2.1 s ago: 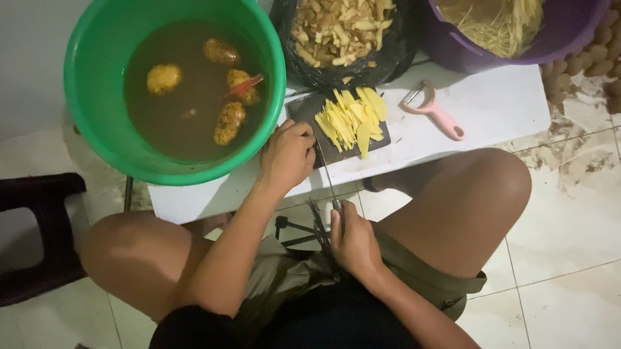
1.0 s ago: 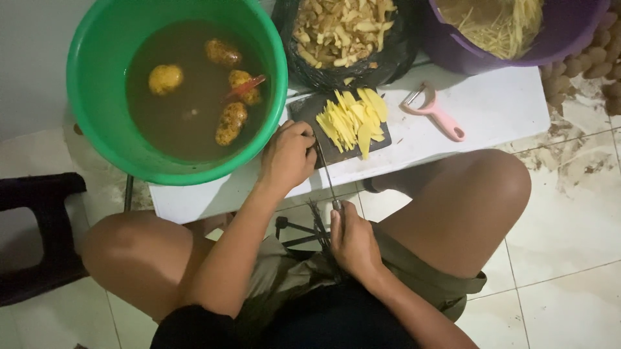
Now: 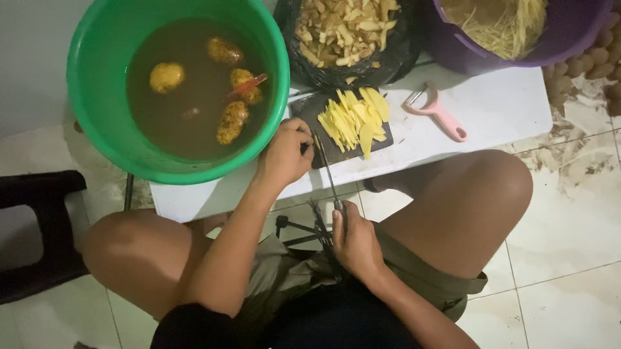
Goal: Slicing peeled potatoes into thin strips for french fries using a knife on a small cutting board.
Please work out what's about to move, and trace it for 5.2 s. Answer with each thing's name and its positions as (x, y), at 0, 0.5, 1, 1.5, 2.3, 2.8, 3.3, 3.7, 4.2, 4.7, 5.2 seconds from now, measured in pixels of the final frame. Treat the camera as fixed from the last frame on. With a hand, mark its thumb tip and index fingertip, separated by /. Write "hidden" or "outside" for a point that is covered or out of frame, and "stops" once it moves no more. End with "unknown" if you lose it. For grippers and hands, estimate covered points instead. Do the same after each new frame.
black-bladed kitchen knife: (332, 184) (330, 183) (340, 182) (332, 182) (340, 184) (346, 179) (345, 182) (343, 183) (345, 181) (398, 153) (389, 155)
left hand: (309, 149)/(312, 148) (309, 148)/(313, 147) (310, 147)/(312, 149) (308, 147)/(312, 146) (310, 148)/(312, 146) (327, 177)/(325, 155) (352, 182)/(328, 143) (330, 132)/(321, 112) (322, 126)/(316, 112) (368, 166)/(365, 152) (362, 154)/(366, 141)
right hand: (337, 213)/(340, 205) (334, 209)/(338, 203) (345, 211)/(347, 205) (338, 210)/(339, 204) (345, 213)/(350, 203) (346, 202)/(355, 187) (345, 205)/(351, 191) (351, 202)/(345, 200) (354, 199)/(347, 201) (399, 184)/(383, 174) (393, 188)/(378, 181)

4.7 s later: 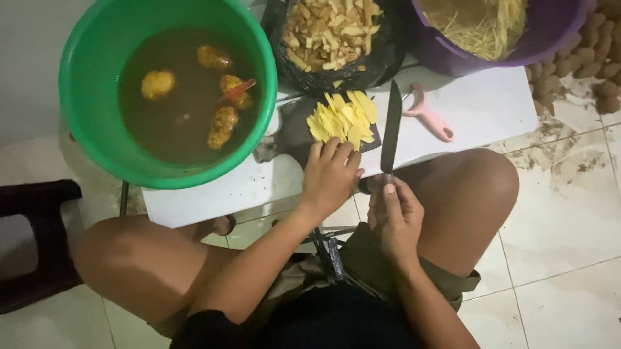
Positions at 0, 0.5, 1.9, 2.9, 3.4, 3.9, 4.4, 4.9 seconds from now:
black-bladed kitchen knife: (389, 155) (381, 158) (331, 180) (323, 180) stops
left hand: (361, 169)/(358, 155) (355, 157)/(359, 144) (298, 136)/(302, 127) (297, 148)/(301, 146) (296, 148)/(300, 145) (298, 147)/(301, 142) (299, 143)/(301, 147) (302, 142)/(305, 142)
right hand: (392, 186)/(376, 176) (386, 190)/(372, 183) (341, 206)/(339, 202) (332, 205)/(332, 196) stops

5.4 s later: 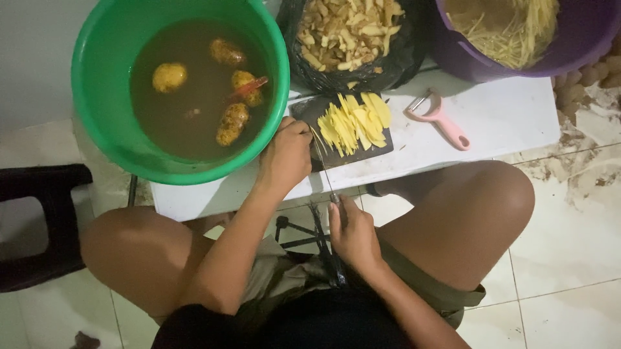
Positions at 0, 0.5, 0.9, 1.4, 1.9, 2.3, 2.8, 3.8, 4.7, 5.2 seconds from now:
left hand: (315, 143)/(315, 144) (302, 145)/(309, 144) (312, 141)/(314, 140) (309, 145)/(310, 145) (315, 138)/(314, 140) (318, 141)/(308, 153) (311, 149)/(309, 147) (313, 145)/(312, 140) (315, 148)/(312, 148) (318, 149)/(313, 139)

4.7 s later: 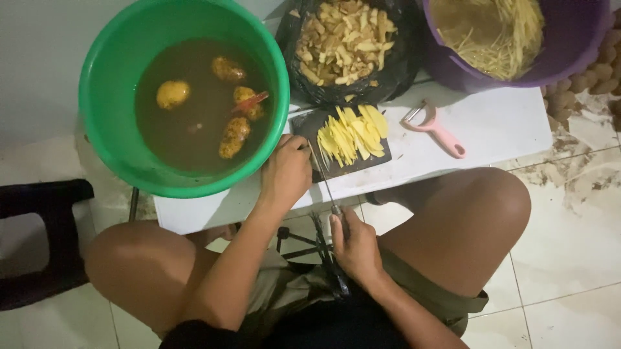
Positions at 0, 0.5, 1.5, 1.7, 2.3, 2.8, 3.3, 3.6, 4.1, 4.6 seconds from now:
black-bladed kitchen knife: (329, 191) (328, 193) (334, 205) (336, 196) (330, 198) (328, 197) (328, 196) (327, 196) (336, 213) (328, 196)
right hand: (333, 219)/(337, 211) (332, 219)/(336, 210) (340, 236)/(345, 225) (342, 226)/(347, 215) (334, 224)/(337, 217) (332, 225)/(335, 216) (332, 221)/(335, 215) (331, 221)/(333, 214) (343, 246)/(347, 235) (331, 221)/(336, 213)

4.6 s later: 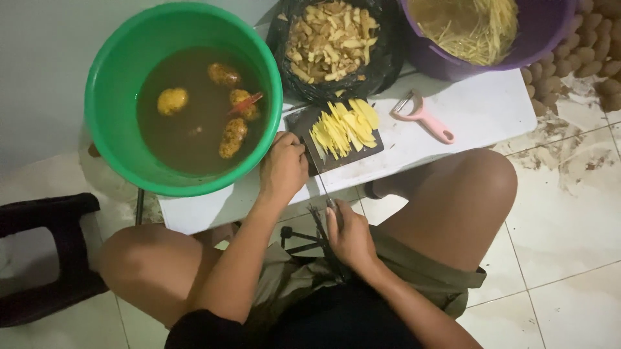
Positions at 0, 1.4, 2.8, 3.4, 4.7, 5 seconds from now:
black-bladed kitchen knife: (324, 187) (324, 185) (329, 191) (325, 189) (339, 188) (344, 188)
left hand: (305, 154)/(305, 154) (304, 159)/(306, 158) (307, 157)/(308, 157) (311, 158)/(308, 151) (303, 178)/(303, 157) (293, 167)/(292, 141)
right hand: (329, 210)/(334, 203) (331, 214)/(334, 203) (336, 216)/(338, 207) (331, 211)/(335, 205) (352, 218)/(350, 220) (356, 216)/(360, 208)

